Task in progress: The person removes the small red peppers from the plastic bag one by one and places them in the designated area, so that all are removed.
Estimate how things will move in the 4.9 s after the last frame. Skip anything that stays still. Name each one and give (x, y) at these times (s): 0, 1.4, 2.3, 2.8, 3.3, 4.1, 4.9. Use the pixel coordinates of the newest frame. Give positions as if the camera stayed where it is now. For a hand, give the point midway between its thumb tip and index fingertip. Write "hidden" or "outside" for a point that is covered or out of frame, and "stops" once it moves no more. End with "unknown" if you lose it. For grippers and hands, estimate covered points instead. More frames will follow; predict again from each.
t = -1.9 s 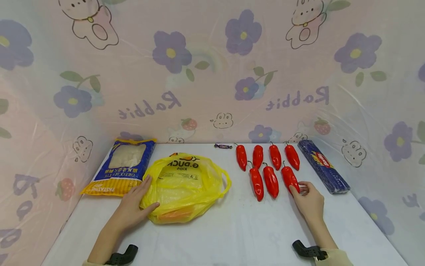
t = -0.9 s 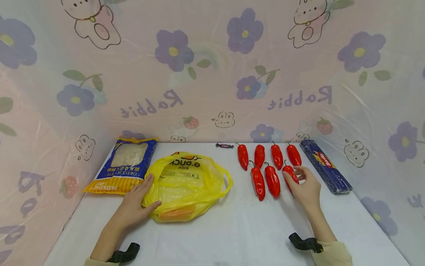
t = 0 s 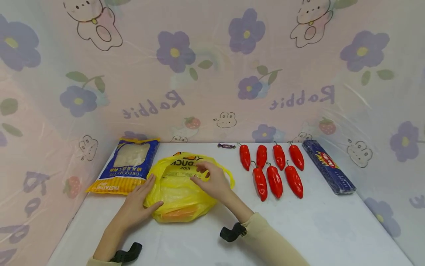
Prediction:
small red pepper: (179, 214) (179, 214) (179, 214) (174, 215) (176, 209) (182, 203) (191, 195)
right hand: (194, 173) (176, 204) (175, 204) (173, 207) (176, 207) (187, 206) (195, 198)

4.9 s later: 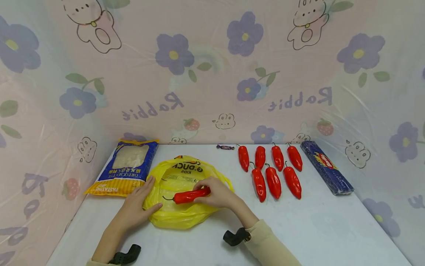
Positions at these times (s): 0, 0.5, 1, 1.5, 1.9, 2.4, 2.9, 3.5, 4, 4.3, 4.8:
small red pepper: (191, 196) (194, 193) (200, 188) (207, 185) (213, 182) (223, 178) (243, 176) (278, 176) (310, 176) (315, 177) (314, 181)
right hand: (194, 199) (196, 196) (202, 191) (210, 188) (215, 185) (225, 181) (246, 178) (280, 176) (314, 176) (324, 181) (323, 186)

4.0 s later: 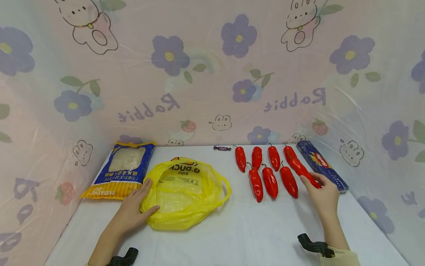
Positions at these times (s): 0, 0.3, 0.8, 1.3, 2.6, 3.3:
yellow plastic bag: (183, 193) (183, 193) (183, 193) (183, 193) (182, 189) (182, 182)
right hand: (309, 175) (320, 180) (318, 185) (319, 183) (325, 178) (308, 166)

